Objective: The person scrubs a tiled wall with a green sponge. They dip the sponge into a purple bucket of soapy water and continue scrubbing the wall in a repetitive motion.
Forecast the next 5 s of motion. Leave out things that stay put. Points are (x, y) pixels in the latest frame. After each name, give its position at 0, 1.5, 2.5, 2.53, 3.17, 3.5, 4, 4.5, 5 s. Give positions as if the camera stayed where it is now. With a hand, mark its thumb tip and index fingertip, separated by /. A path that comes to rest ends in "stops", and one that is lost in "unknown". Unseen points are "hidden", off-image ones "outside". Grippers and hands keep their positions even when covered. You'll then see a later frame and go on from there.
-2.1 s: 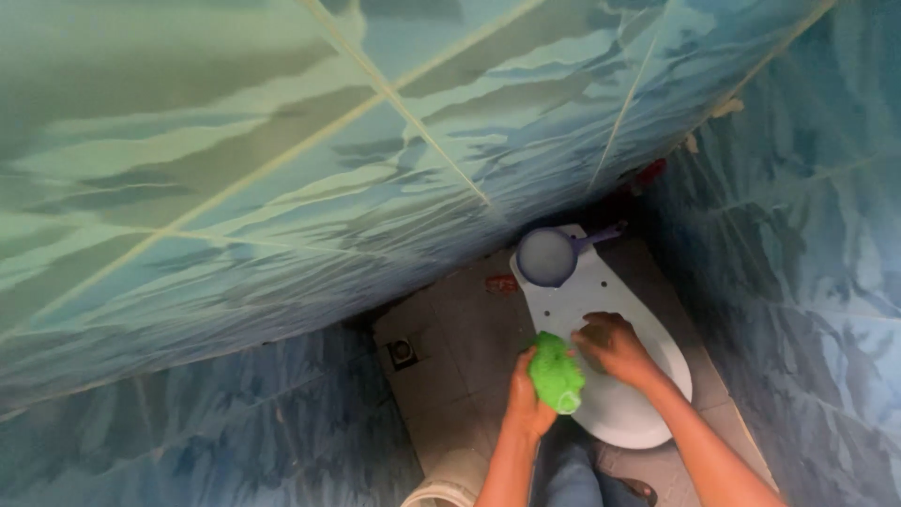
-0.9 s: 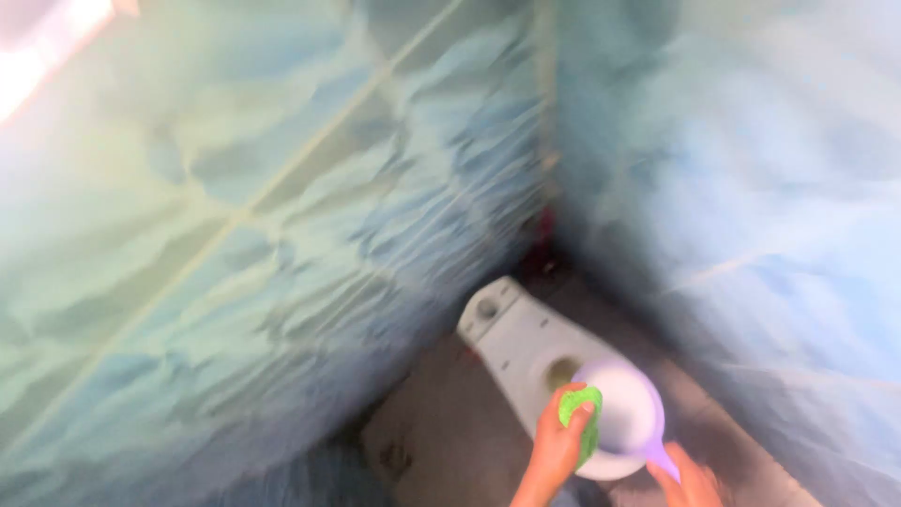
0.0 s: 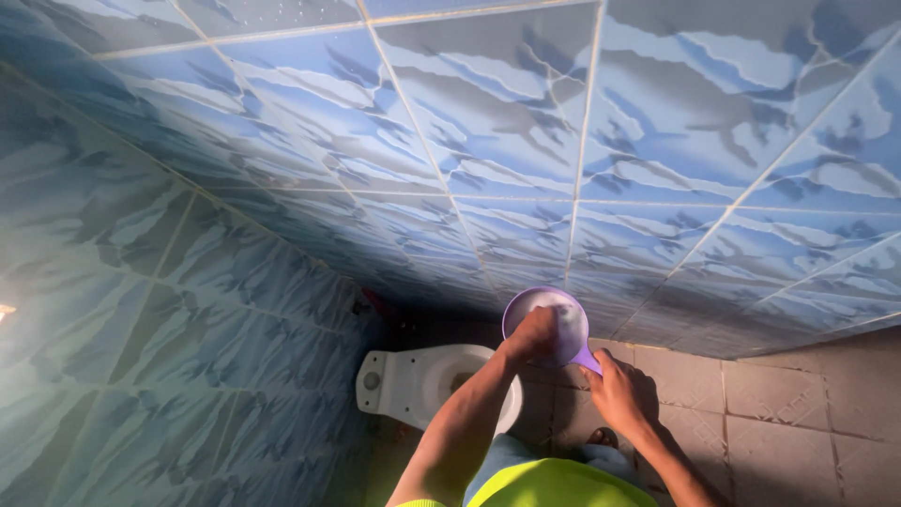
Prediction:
green mesh sponge: hidden (523, 294) (380, 304) (374, 308) (363, 317) (345, 314) (328, 301) (333, 320) (344, 371)
purple plastic scoop bucket with handle: (545, 327) (533, 326) (447, 339) (444, 338) (421, 340) (426, 334) (422, 333) (415, 335) (399, 347)
left hand: (562, 332)/(564, 317) (551, 286)/(549, 285) (386, 281)/(384, 279) (378, 289)/(375, 283) (359, 316)/(366, 301) (358, 286)/(358, 291) (345, 272)/(357, 287) (344, 286)/(359, 313) (365, 370)/(348, 350)
right hand: (586, 370)/(591, 362) (574, 365)/(583, 354) (484, 372)/(496, 361) (481, 372)/(492, 363) (450, 370)/(461, 358) (455, 369)/(469, 349) (451, 369)/(466, 353) (449, 372)/(462, 349) (432, 377)/(441, 360)

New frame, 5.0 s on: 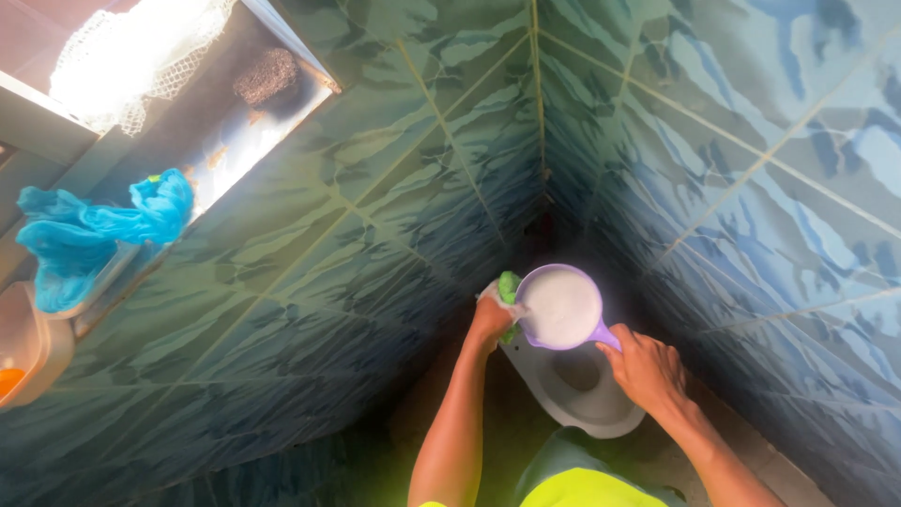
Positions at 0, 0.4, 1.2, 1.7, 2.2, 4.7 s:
green mesh sponge: (505, 299) (504, 357) (544, 377) (597, 428) (712, 369) hidden
purple plastic scoop bucket with handle: (559, 306) (545, 348) (553, 335) (553, 335) (553, 335) hidden
left hand: (528, 308)/(515, 283) (521, 359)/(515, 350) (552, 375)/(544, 370) (595, 427)/(598, 421) (714, 377)/(704, 343) unknown
right hand: (601, 348)/(614, 338) (595, 370)/(606, 350) (613, 440)/(625, 428) (625, 460)/(641, 441) (765, 356)/(754, 341) unknown

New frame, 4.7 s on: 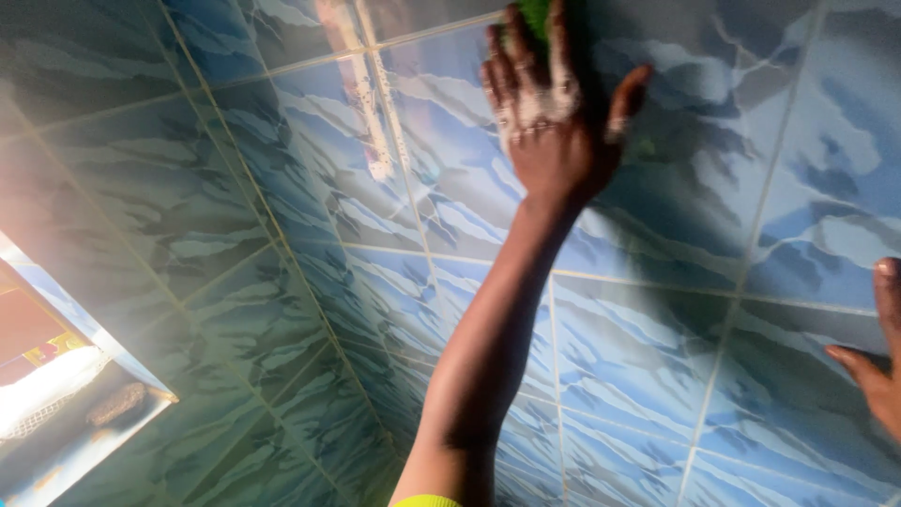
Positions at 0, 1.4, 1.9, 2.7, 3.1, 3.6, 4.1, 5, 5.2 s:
green mesh sponge: (535, 20) outside outside outside (707, 80) (463, 109) (376, 170) (662, 211) (802, 219)
left hand: (638, 70)/(549, 6) outside outside outside (780, 151)/(763, 73) (524, 158)/(483, 98) (417, 183)/(380, 150) (754, 250)/(695, 197) outside/(868, 201)

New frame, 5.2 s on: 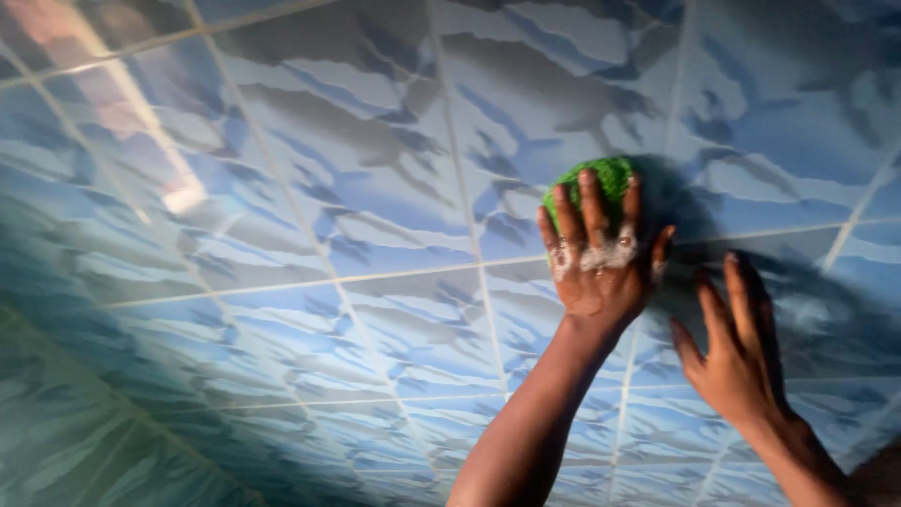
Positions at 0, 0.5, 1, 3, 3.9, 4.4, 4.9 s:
green mesh sponge: (591, 196) (900, 148) outside (183, 315) (416, 325) (615, 301) (855, 262)
left hand: (670, 226)/(634, 175) outside outside (214, 332)/(184, 301) (493, 333)/(426, 309) (694, 323)/(645, 280) outside
right hand: (675, 326)/(702, 277) (734, 375)/(772, 318) (825, 395)/(865, 354) unknown

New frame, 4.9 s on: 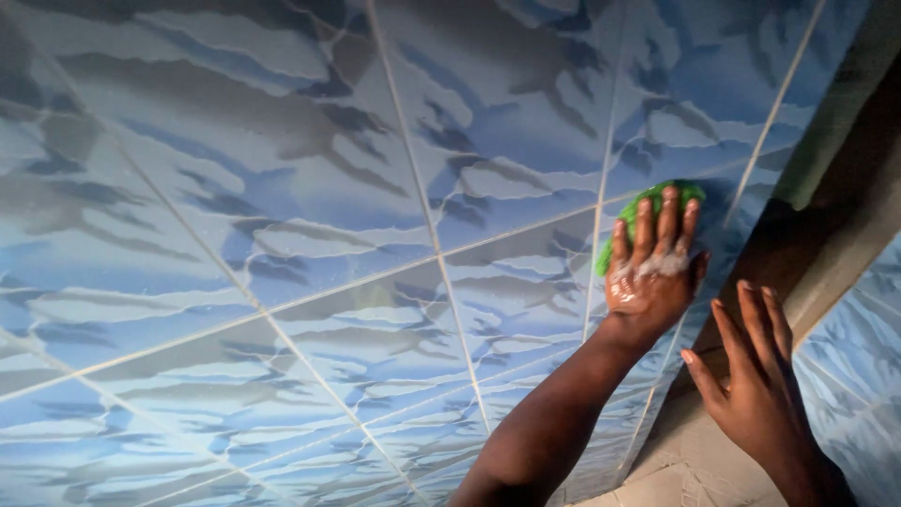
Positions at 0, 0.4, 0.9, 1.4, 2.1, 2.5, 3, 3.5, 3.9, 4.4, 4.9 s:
green mesh sponge: (648, 221) (715, 209) (621, 282) (429, 365) (158, 424) (8, 488) (173, 475) (338, 411) (466, 364) (560, 326) (600, 313)
left hand: (703, 254)/(692, 199) (749, 240)/(776, 201) (621, 315)/(627, 305) (428, 394)/(444, 381) (152, 460)/(174, 424) (68, 495)/(3, 480) (246, 446)/(163, 475) (418, 393)/(340, 414) (528, 369)/(470, 360) (596, 363)/(578, 327) (626, 383)/(617, 323)
right hand: (686, 358)/(717, 303) (733, 369)/(769, 319) (643, 369)/(661, 321) (522, 399)/(530, 348) (427, 393)/(437, 344) (423, 391)/(437, 358) (416, 460)/(430, 391) (476, 436)/(491, 369) (525, 409)/(530, 363) (558, 379)/(573, 331) (587, 332)/(608, 314)

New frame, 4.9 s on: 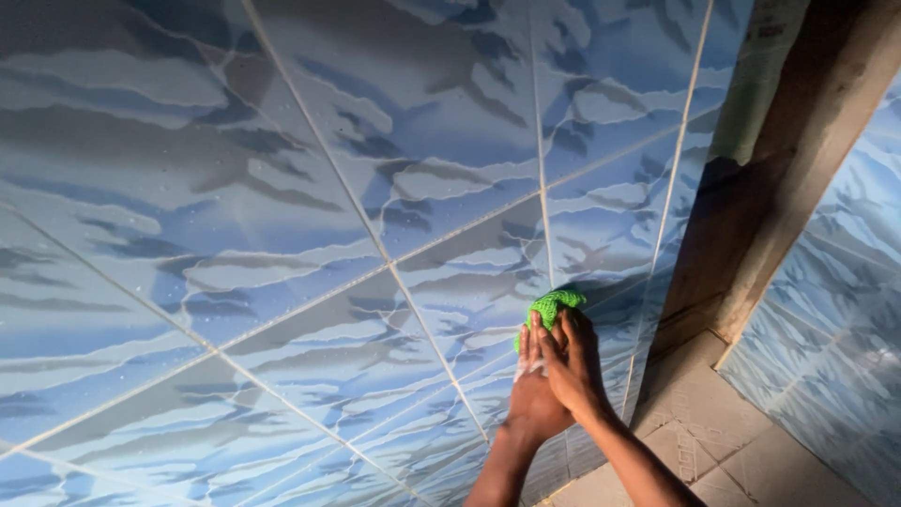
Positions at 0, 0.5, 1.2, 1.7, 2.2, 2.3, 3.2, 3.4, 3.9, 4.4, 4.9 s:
green mesh sponge: (550, 314) (568, 324) (681, 205) outside outside outside outside outside outside outside outside
left hand: (585, 385)/(568, 324) (461, 406)/(462, 369) (436, 418)/(433, 367) (434, 424)/(427, 366) (258, 353)/(180, 304) (223, 343)/(149, 297) (233, 405)/(174, 365) (215, 446)/(136, 409) outside outside (256, 428)/(203, 402)
right hand: (541, 336)/(560, 313) (546, 342)/(572, 314) (655, 225)/(684, 198) outside outside outside outside outside outside outside outside

